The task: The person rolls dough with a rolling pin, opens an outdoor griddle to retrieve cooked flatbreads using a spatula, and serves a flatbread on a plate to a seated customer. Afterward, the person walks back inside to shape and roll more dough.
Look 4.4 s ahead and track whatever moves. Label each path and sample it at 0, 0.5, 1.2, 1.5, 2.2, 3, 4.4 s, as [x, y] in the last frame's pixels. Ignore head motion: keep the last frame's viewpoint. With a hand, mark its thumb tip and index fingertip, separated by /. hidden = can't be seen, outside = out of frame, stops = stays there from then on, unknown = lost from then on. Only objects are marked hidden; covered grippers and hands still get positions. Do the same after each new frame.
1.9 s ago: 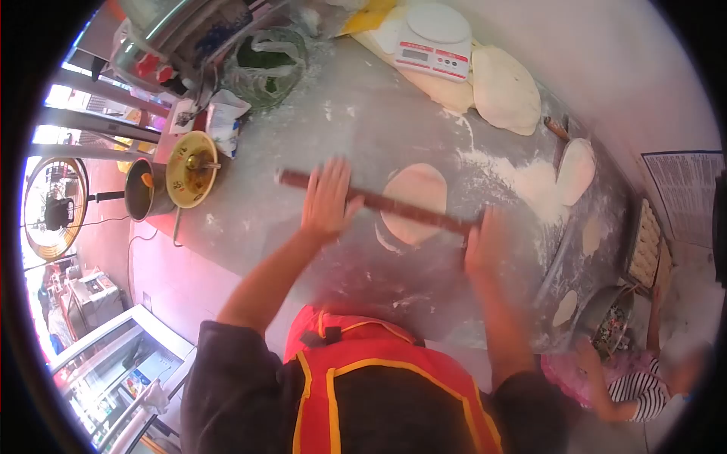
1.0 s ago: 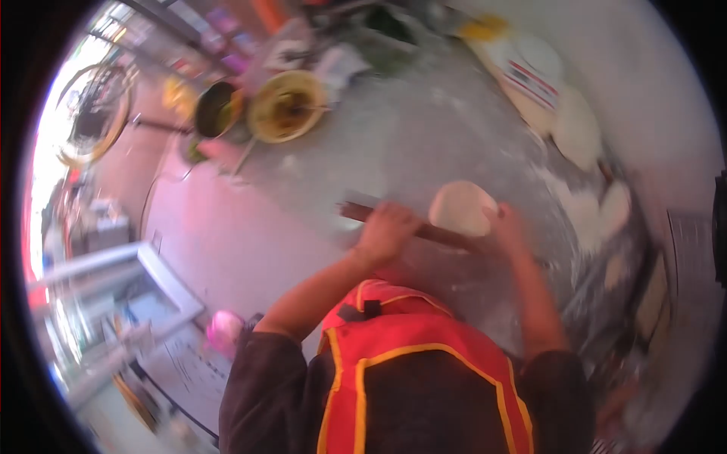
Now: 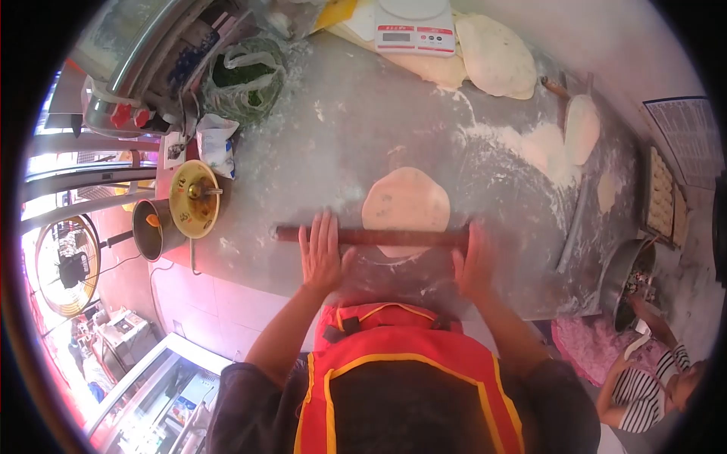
long wooden rolling pin: [394, 237] [394, 228] [389, 260] [384, 243] [390, 218] [330, 184] [272, 162]
flat round of raw dough: [406, 211] [406, 211] [345, 232] [374, 244] [374, 244] [389, 234] [407, 166]
left hand: [352, 250]/[333, 217] [343, 242]/[334, 216] [336, 286]/[337, 274] [346, 256]/[330, 228] [336, 219]/[320, 193] [279, 258]/[265, 250] [416, 164]/[403, 130]
right hand: [458, 251]/[475, 226] [456, 240]/[467, 212] [356, 188]/[368, 186] [454, 240]/[461, 220] [458, 223]/[469, 199] [424, 195]/[441, 174] [452, 192]/[451, 184]

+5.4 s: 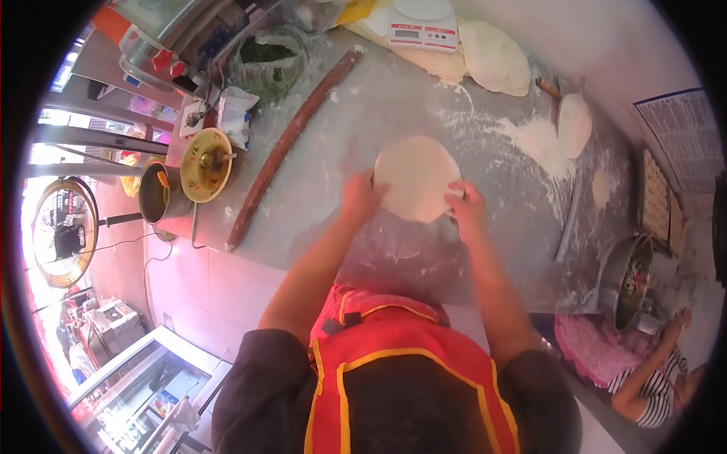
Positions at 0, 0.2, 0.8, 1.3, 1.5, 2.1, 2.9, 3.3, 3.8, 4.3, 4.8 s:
long wooden rolling pin: [284, 142] [284, 142] [378, 201] [387, 168] [387, 146] [377, 217] [374, 230] [377, 244] [329, 193] [293, 161] hidden
flat round of raw dough: [417, 178] [411, 202] [409, 187] [409, 187] [409, 187] [409, 187] [409, 187] [409, 187] [409, 187] hidden hidden
left hand: [385, 186]/[376, 183] [345, 195]/[334, 181] [328, 232]/[323, 213] [340, 137]/[330, 112] [336, 99]/[324, 76] [336, 219]/[318, 189] [333, 246]/[331, 231] [341, 290]/[330, 280] [295, 247]/[282, 229] [354, 151]/[349, 117] [181, 283]/[189, 254]
right hand: [446, 198]/[449, 188] [443, 211]/[455, 190] [453, 209]/[463, 179] [461, 132]/[472, 109] [456, 102]/[464, 80] [453, 209]/[462, 186] [455, 251]/[464, 228] [448, 211]/[443, 190] [359, 118]/[362, 96] [344, 142]/[343, 119] [261, 225]/[253, 203]

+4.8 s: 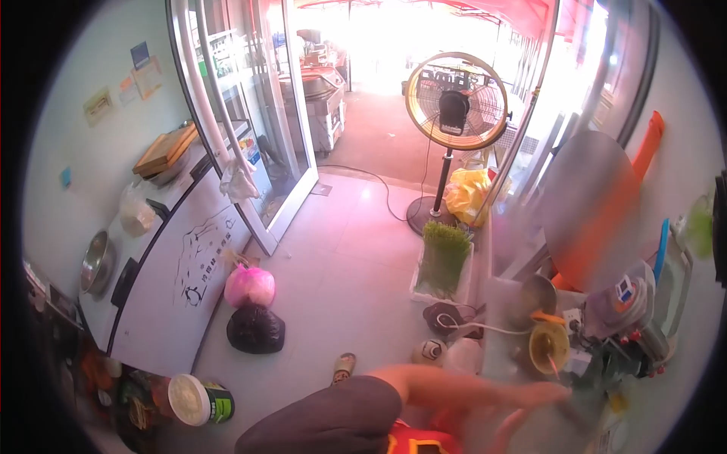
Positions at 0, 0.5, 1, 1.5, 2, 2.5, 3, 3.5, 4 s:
left hand: [560, 407]/[559, 400] [399, 157]/[407, 146] [338, 77]/[340, 73] [343, 89]/[344, 89] [348, 85]/[346, 84] [347, 85]/[341, 82] [343, 88]/[340, 88] stops
right hand: [526, 414]/[544, 410] [405, 275]/[419, 267] [373, 159]/[379, 156] [399, 153]/[405, 156] [395, 134]/[397, 137] [381, 93]/[383, 95] [347, 81]/[347, 81] [324, 91]/[324, 88] [338, 88]/[339, 88]

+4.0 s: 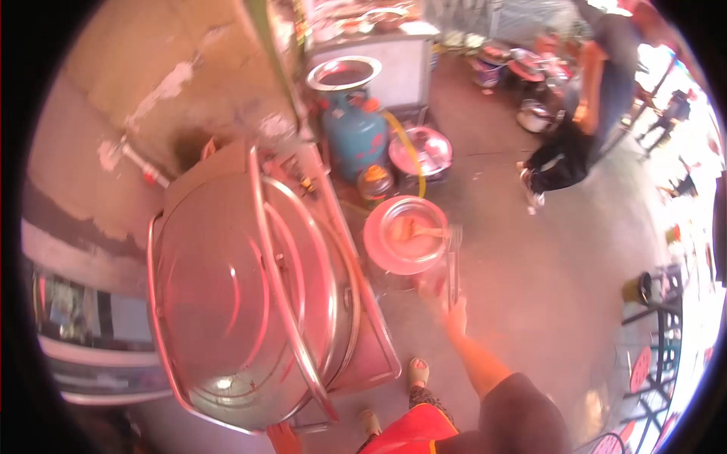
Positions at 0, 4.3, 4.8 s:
golden cooked flatbread: hidden [212, 324] [220, 336]

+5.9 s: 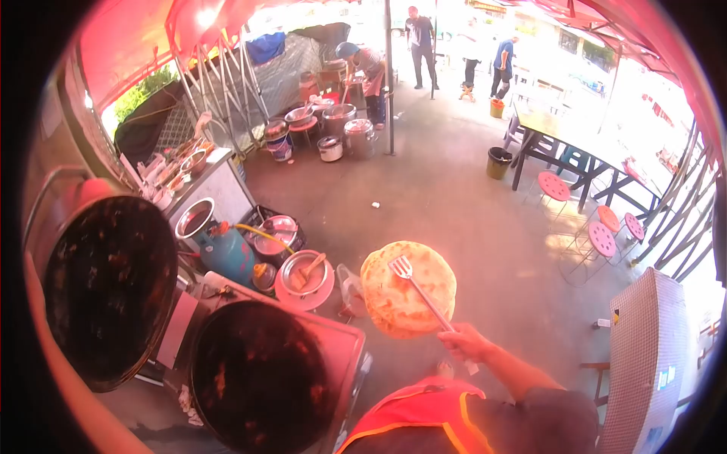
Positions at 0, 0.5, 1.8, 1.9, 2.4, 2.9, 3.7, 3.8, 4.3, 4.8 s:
round metal griddle lid with bar handle: [109, 289] [146, 257] hidden hidden hidden hidden hidden hidden hidden hidden
metal slotted spatula tongs: [433, 309] [492, 240] [487, 94] [483, 89] [476, 75] [469, 64] [485, 60] [487, 60] [497, 58] [497, 56]
golden cooked flatbread: [408, 289] [483, 221] [479, 85] [475, 80] [470, 68] [464, 58] [482, 55] [484, 54] [494, 54] [496, 52]
right hand: [440, 336]/[447, 339] [501, 267]/[505, 269] [488, 100]/[489, 102] [483, 94]/[484, 96] [477, 79]/[478, 80] [469, 67]/[469, 68] [484, 61]/[484, 62] [485, 61]/[485, 61] [495, 59]/[495, 60] [496, 57]/[497, 57]

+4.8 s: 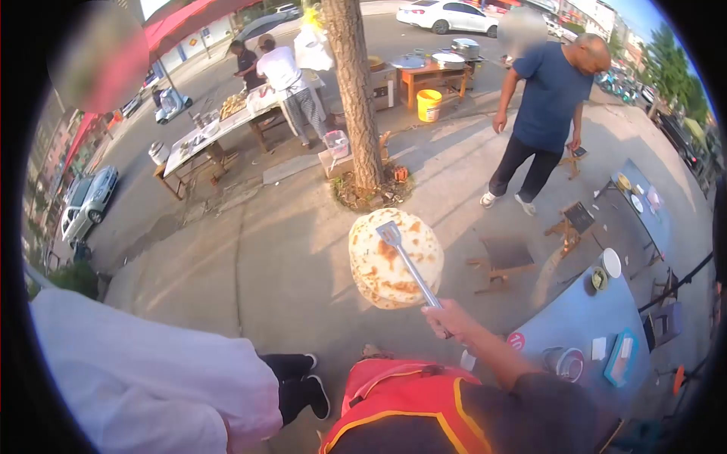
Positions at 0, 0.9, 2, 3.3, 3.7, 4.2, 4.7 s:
metal slotted spatula tongs: [416, 276] [286, 130] [246, 101] [260, 83] stops
golden cooked flatbread: [395, 258] [273, 120] [239, 98] [252, 84] stops
left hand: [336, 409]/[338, 414] [261, 252]/[262, 254] [233, 177]/[235, 179] [230, 134]/[231, 135] [231, 139]/[232, 139] stops
right hand: [425, 313]/[430, 314] [289, 138]/[291, 139] [247, 106]/[248, 107] [260, 82]/[262, 84] [255, 86]/[255, 89] stops

